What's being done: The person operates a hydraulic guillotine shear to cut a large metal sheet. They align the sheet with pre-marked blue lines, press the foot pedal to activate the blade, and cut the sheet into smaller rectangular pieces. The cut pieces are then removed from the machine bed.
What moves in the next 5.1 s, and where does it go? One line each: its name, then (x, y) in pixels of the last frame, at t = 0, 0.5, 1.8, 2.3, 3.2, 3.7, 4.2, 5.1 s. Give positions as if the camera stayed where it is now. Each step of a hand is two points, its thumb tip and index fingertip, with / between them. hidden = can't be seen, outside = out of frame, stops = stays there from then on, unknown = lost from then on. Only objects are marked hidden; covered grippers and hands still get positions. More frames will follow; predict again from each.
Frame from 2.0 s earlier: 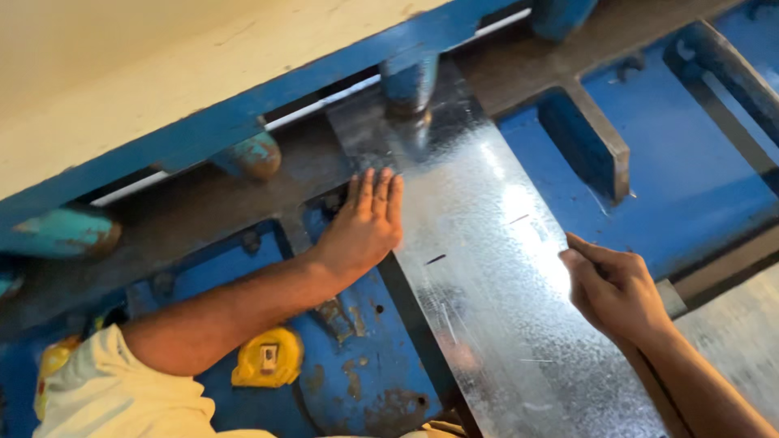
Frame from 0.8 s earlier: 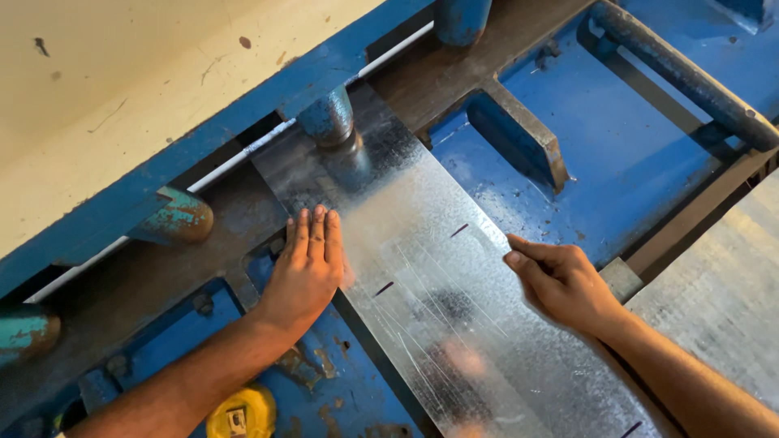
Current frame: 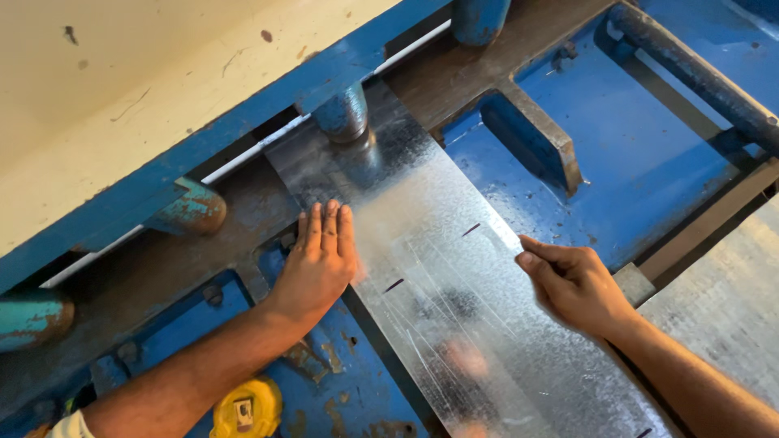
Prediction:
long galvanized metal sheet with blue marks: (453, 275) (442, 271) (450, 276) (450, 282) (434, 291) (550, 226) (475, 285) (473, 287)
left hand: (339, 242)/(341, 207) (339, 243)/(337, 206) (320, 234)/(323, 208) (333, 248)/(350, 230) (335, 281)/(337, 243) unknown
right hand: (518, 258)/(518, 245) (523, 258)/(523, 244) (525, 254)/(519, 228) (520, 283)/(536, 287) (449, 175)/(455, 156) (594, 177)/(603, 201) (465, 141)/(482, 134) (515, 221)/(531, 247)

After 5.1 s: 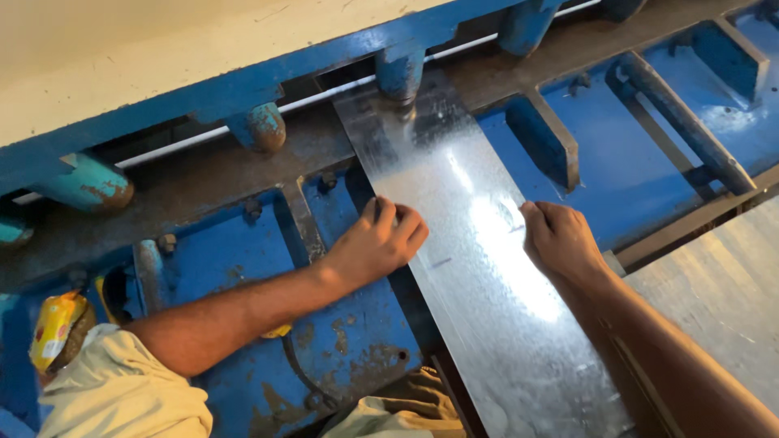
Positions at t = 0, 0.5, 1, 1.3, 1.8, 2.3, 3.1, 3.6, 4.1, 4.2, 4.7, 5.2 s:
long galvanized metal sheet with blue marks: (484, 255) (475, 242) (479, 244) (480, 242) (479, 244) (484, 251) (479, 251) (481, 258) (482, 266) (481, 269) (488, 263) (477, 252)
left hand: (398, 223)/(404, 216) (387, 198)/(397, 161) (388, 193)/(395, 156) (388, 190)/(396, 153) (387, 187)/(394, 151) (385, 188)/(389, 152) (380, 185)/(387, 151) stops
right hand: (528, 205)/(537, 233) (535, 232)/(531, 236) (535, 224)/(524, 222) (536, 222)/(523, 219) (534, 221)/(526, 215) (530, 217)/(523, 210) (531, 213)/(526, 212) (541, 213)/(540, 201) (539, 239)/(539, 244) (538, 239)/(539, 244) (543, 232)/(540, 230) (540, 230)/(542, 237)

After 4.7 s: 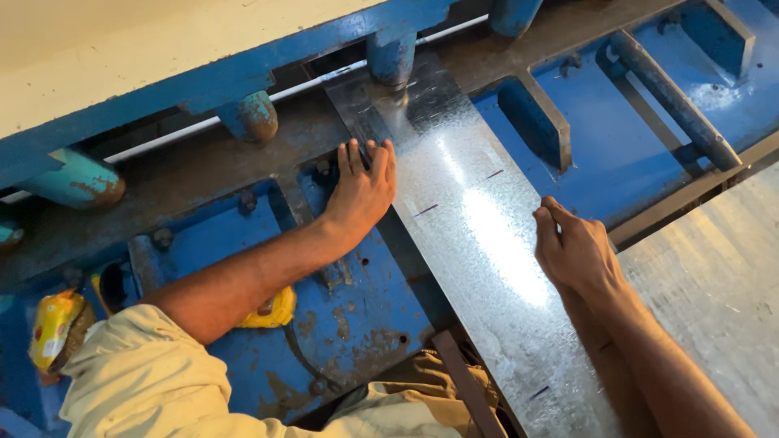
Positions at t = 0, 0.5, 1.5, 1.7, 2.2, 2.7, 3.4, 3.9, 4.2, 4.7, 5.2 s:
long galvanized metal sheet with blue marks: (487, 246) (477, 235) (471, 229) (470, 230) (471, 228) (470, 225) (467, 227) (469, 224) (473, 229) (475, 233) (468, 224)
left hand: (378, 172)/(384, 140) (377, 171)/(381, 140) (377, 172)/(382, 144) (375, 171)/(380, 142) (377, 172)/(381, 142) (374, 173)/(380, 144) (373, 174)/(375, 144) (374, 172)/(379, 142) (373, 171)/(377, 143) (372, 172)/(377, 146) (372, 173)/(370, 148)

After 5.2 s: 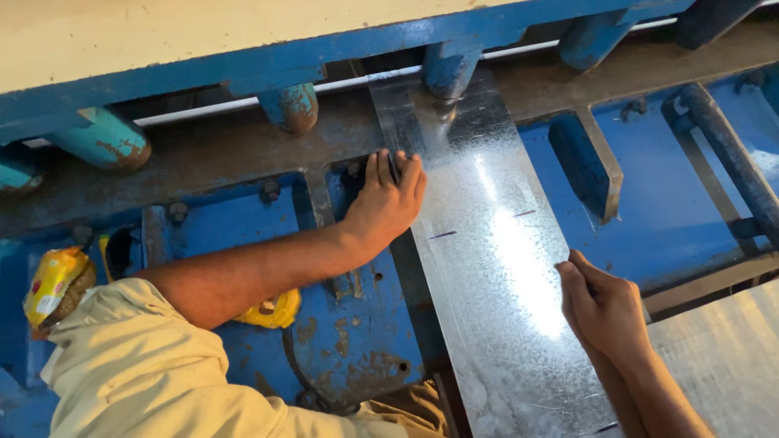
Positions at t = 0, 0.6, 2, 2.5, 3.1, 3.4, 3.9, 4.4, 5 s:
right hand: (568, 268)/(571, 256) (569, 268)/(574, 254) (557, 232)/(555, 230) (561, 209)/(588, 166) (555, 258)/(559, 237) (555, 253)/(553, 234) (553, 252)/(559, 229) (554, 254)/(559, 230) (550, 252)/(554, 232)

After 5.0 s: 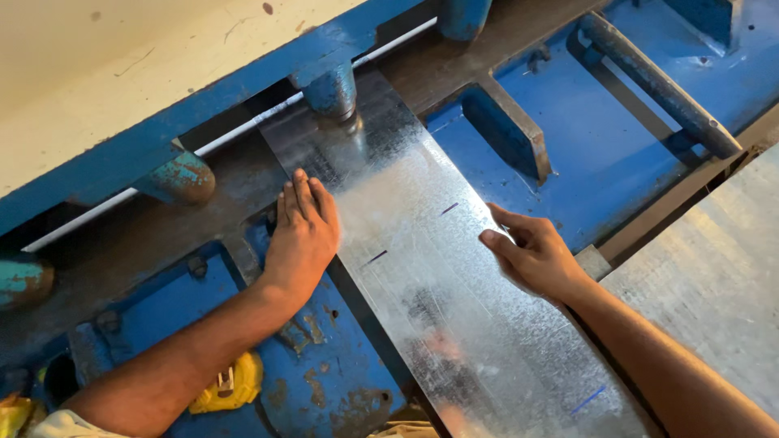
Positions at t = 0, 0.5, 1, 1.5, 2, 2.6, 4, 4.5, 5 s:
left hand: (313, 207)/(308, 177) (315, 203)/(307, 179) (311, 204)/(309, 179) (312, 203)/(309, 177) (315, 209)/(309, 182) (312, 208)/(309, 180) (315, 212)/(310, 183) (313, 223)/(310, 195) (311, 225)/(309, 199)
right hand: (485, 235)/(489, 211) (477, 236)/(492, 183) (445, 304)/(444, 234) (445, 313)/(443, 238) (464, 274)/(490, 214) (464, 281)/(489, 220) (472, 279)/(493, 234) (462, 277)/(486, 222) (460, 281)/(483, 226)

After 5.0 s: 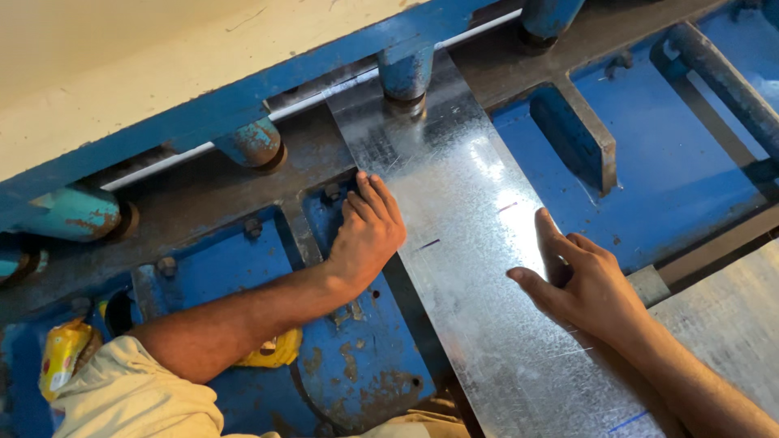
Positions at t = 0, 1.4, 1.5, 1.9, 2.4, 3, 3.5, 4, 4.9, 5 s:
long galvanized metal sheet with blue marks: (480, 251) (494, 260) (491, 244) (470, 220) (498, 264) (501, 247) (496, 251) (501, 250) (505, 257) (504, 245)
left hand: (368, 202)/(369, 176) (380, 199)/(392, 184) (383, 200)/(393, 187) (385, 203)/(393, 196) (410, 225)/(431, 211) (398, 218)/(402, 199) (387, 192)/(390, 157) (385, 187)/(386, 150) (380, 193)/(388, 152) (375, 194)/(380, 155)
right hand: (511, 280)/(541, 227) (525, 274)/(555, 211) (525, 272)/(552, 209) (530, 266)/(551, 198) (513, 205)/(527, 170) (574, 264)/(598, 279) (556, 216)/(565, 248) (552, 238)/(560, 209) (549, 245)/(549, 208) (553, 239)/(563, 207)

